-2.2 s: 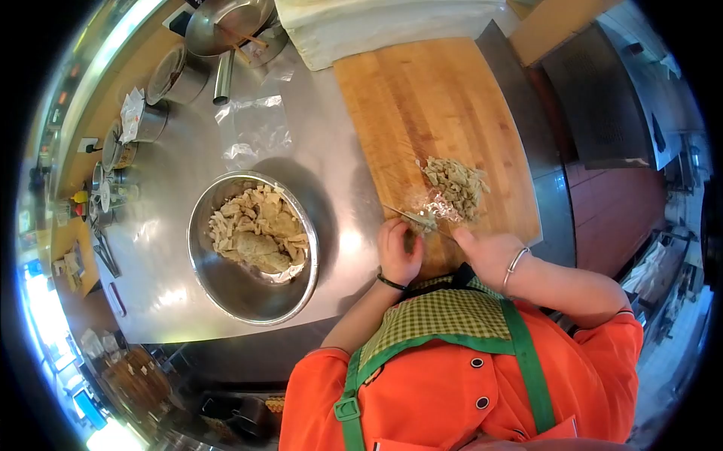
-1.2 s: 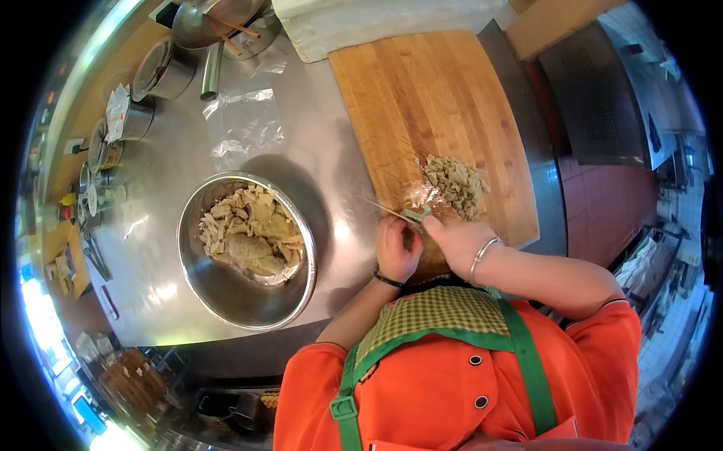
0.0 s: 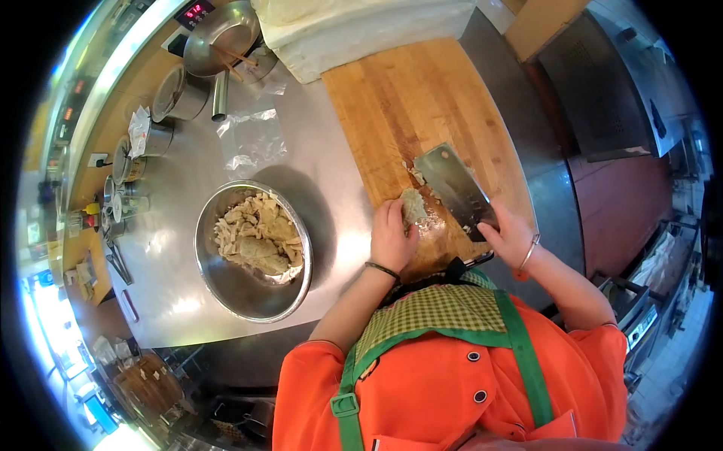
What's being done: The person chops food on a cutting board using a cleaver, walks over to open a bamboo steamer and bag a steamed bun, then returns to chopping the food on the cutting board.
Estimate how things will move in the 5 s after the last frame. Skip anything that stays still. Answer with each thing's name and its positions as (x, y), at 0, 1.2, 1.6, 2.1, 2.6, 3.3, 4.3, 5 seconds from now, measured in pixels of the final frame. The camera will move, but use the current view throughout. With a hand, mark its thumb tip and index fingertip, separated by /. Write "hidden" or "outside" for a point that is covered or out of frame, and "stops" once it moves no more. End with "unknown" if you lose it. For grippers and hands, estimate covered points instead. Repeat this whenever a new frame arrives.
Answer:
cleaver with orange handle: (456, 192) (420, 227) (396, 235) (463, 217) (434, 234) (419, 225) (405, 227) (416, 224)
pale piece of food: hidden (415, 243) (413, 240) (426, 232) (434, 248) (427, 240) (418, 239) (422, 248)
left hand: (415, 226)/(402, 200) (413, 257)/(411, 247) (413, 257)/(411, 249) (412, 249)/(429, 232) (429, 255)/(426, 240) (426, 258)/(428, 250) (425, 257)/(424, 250) (421, 261)/(423, 254)
right hand: (483, 224)/(486, 205) (452, 259)/(448, 242) (431, 257)/(423, 244) (486, 252)/(491, 235) (468, 264)/(462, 249) (450, 255)/(442, 239) (441, 255)/(431, 239) (445, 254)/(446, 237)

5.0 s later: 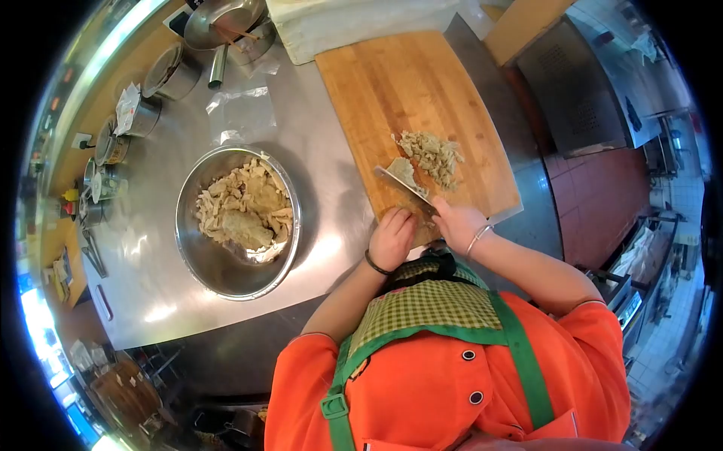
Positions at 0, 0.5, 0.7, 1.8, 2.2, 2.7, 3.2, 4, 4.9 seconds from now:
cleaver with orange handle: (408, 189) (402, 195) (400, 198) (405, 201) (404, 187) (407, 202) (441, 163) (423, 181) (426, 167)
pale slab of food: (401, 169) (401, 169) (401, 169) (401, 169) (401, 169) (401, 169) (401, 169) (360, 130) (411, 188)
left hand: (413, 228)/(416, 219) (412, 229)/(415, 221) (413, 230)/(414, 222) (411, 229)/(413, 220) (410, 233)/(413, 222) (407, 232)/(409, 221) (386, 194)/(389, 171) (367, 135)/(360, 121) (403, 194)/(401, 179)
right hand: (438, 218)/(437, 202) (436, 223)/(428, 205) (431, 224)/(427, 208) (435, 231)/(428, 215) (432, 215)/(431, 196) (433, 232)/(432, 213) (460, 199)/(465, 174) (451, 193)/(444, 173) (456, 191)/(457, 175)

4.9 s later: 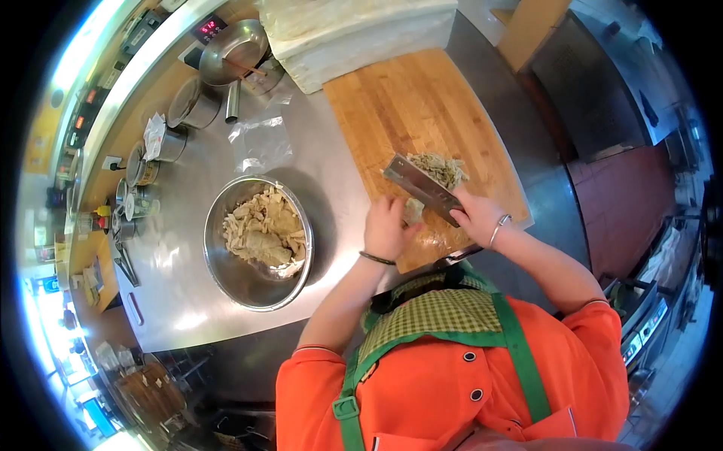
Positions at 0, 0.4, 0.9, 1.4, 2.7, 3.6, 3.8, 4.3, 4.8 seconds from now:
cleaver with orange handle: (426, 189) (414, 204) (390, 208) (392, 212) (433, 210) (405, 209) (397, 210) stops
left hand: (406, 216)/(403, 201) (405, 241)/(411, 224) (404, 239)/(408, 227) (402, 240)/(405, 231) (416, 237)/(419, 225) (416, 237)/(417, 223) (415, 238)/(416, 223) stops
right hand: (455, 211)/(457, 195) (447, 222)/(445, 209) (430, 227)/(423, 217) (429, 232)/(419, 220) (464, 235)/(454, 217) (451, 238)/(439, 222) (441, 238)/(431, 225) stops

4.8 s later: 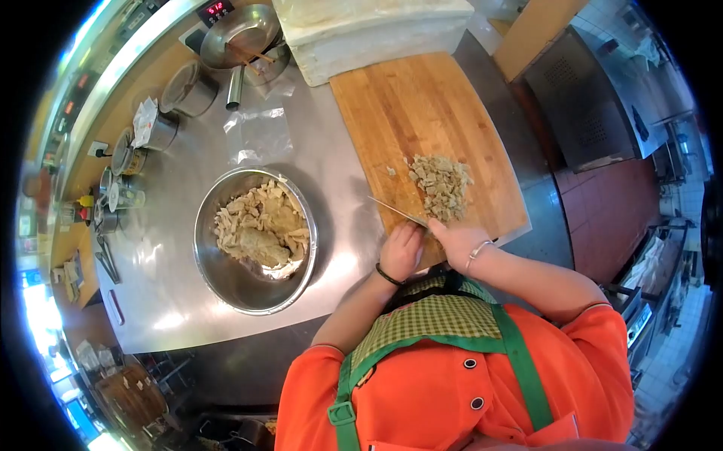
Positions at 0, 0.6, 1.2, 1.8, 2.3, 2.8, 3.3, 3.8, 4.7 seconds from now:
cleaver with orange handle: (402, 213) (396, 211) (400, 200) (412, 219) (410, 217) (409, 214) (411, 209) (411, 208) (506, 173)
left hand: (419, 244)/(421, 229) (416, 247)/(419, 231) (422, 240)/(424, 231) (421, 246)/(421, 236) (420, 249)/(421, 234) (418, 250)/(420, 236) (420, 249)/(419, 242) (416, 253)/(415, 245) (450, 214)/(432, 165)
right hand: (449, 245)/(437, 227) (436, 239)/(427, 223) (433, 232)/(424, 213) (452, 245)/(441, 225) (445, 240)/(441, 219) (446, 245)/(442, 222) (443, 236)/(437, 213) (443, 236)/(435, 208) (510, 198)/(512, 186)

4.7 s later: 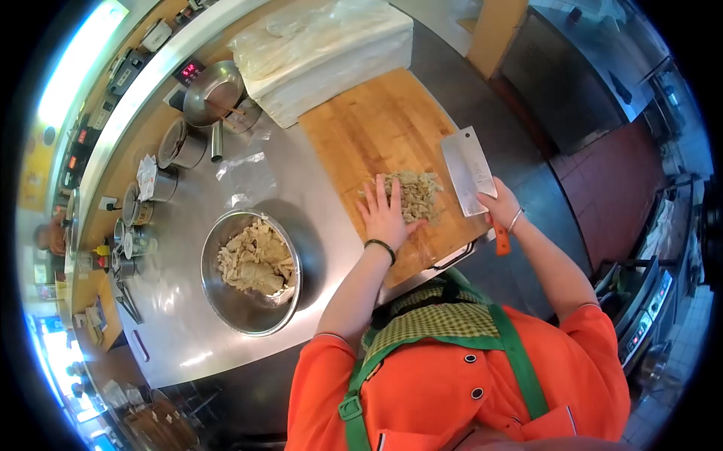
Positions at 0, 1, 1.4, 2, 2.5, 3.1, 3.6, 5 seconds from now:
cleaver with orange handle: (470, 173) (446, 195) (445, 192) (428, 194) (428, 194) (428, 194) hidden hidden
left hand: (422, 224)/(394, 181) (392, 188)/(394, 178) (380, 222)/(368, 204) (327, 200)/(354, 183) (352, 218)/(365, 207) (340, 373)/(344, 365) (293, 423)/(297, 418) outside
right hand: (478, 197)/(480, 184) (455, 217)/(460, 205) (455, 213)/(458, 197) (408, 238)/(380, 220) (413, 204)/(406, 193) (318, 353)/(320, 348) (293, 398)/(292, 390) (130, 425)/(131, 419)

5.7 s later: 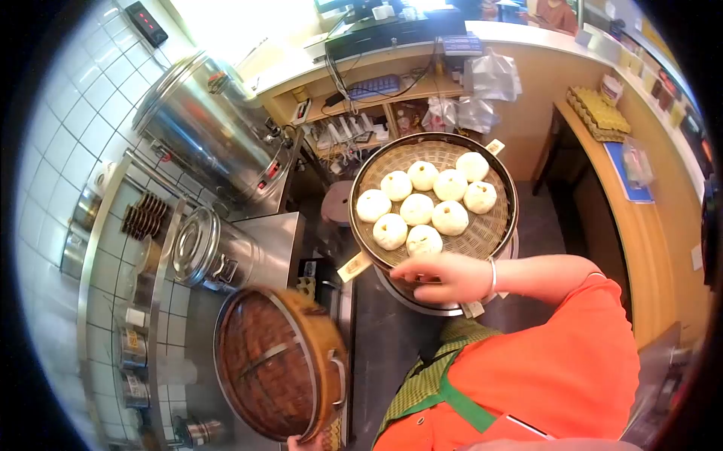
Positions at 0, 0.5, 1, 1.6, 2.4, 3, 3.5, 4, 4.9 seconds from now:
bamboo steamer lid: (277, 363) (234, 373) (232, 359) stops
small clear plastic bag: hidden hidden hidden hidden hidden (469, 91) (492, 118) (488, 134) (523, 150)
left hand: (292, 436)/(297, 428) (248, 411)/(254, 406) unknown
right hand: (420, 295)/(398, 272) (463, 307)/(449, 291) unknown

